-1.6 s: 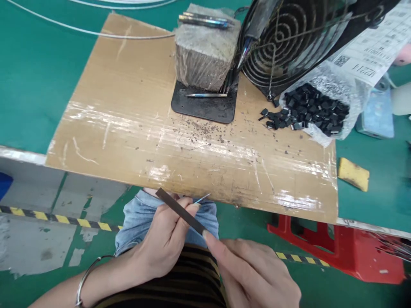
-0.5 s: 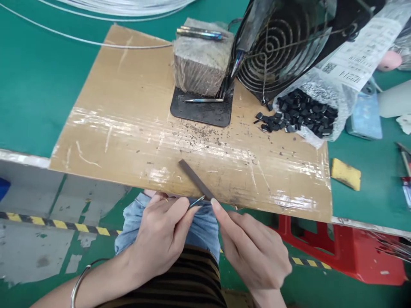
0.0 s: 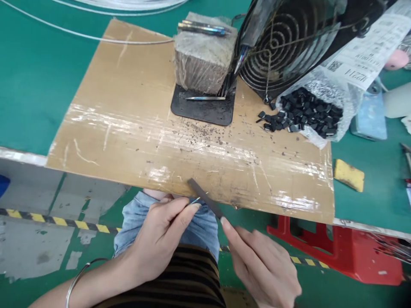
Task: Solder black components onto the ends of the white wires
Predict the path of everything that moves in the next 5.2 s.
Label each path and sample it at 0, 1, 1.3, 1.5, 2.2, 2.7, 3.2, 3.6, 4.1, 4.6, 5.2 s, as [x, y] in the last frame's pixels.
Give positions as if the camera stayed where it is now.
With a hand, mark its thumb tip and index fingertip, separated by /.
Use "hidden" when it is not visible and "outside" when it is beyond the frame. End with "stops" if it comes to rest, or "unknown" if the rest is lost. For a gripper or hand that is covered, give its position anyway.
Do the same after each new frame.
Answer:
flat metal file: [206, 199] [195, 179] [204, 193] [195, 183] [194, 176] [213, 180] [197, 182] [195, 180] [193, 181] [201, 196] [193, 180]
left hand: [194, 203]/[187, 232] [192, 196]/[171, 233] [195, 193]/[168, 230] [193, 191]/[167, 229] [189, 201]/[180, 231] [190, 196]/[173, 230] [187, 196]/[170, 229] [188, 196]/[170, 228] [181, 202]/[178, 229] [181, 204]/[176, 229] [184, 202]/[182, 228]
right hand: [233, 225]/[226, 214] [228, 217]/[222, 208] [231, 221]/[223, 210] [228, 217]/[214, 204] [228, 216]/[214, 204] [241, 214]/[236, 204] [229, 218]/[218, 203] [230, 218]/[219, 206] [225, 217]/[216, 204] [228, 221]/[218, 206] [229, 218]/[220, 207]

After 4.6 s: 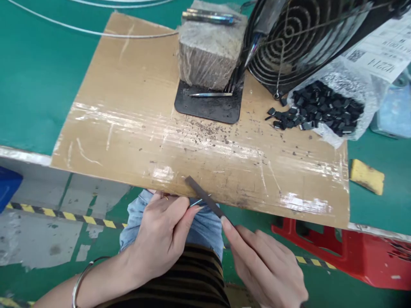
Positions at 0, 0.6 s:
flat metal file: [205, 198] [198, 181]

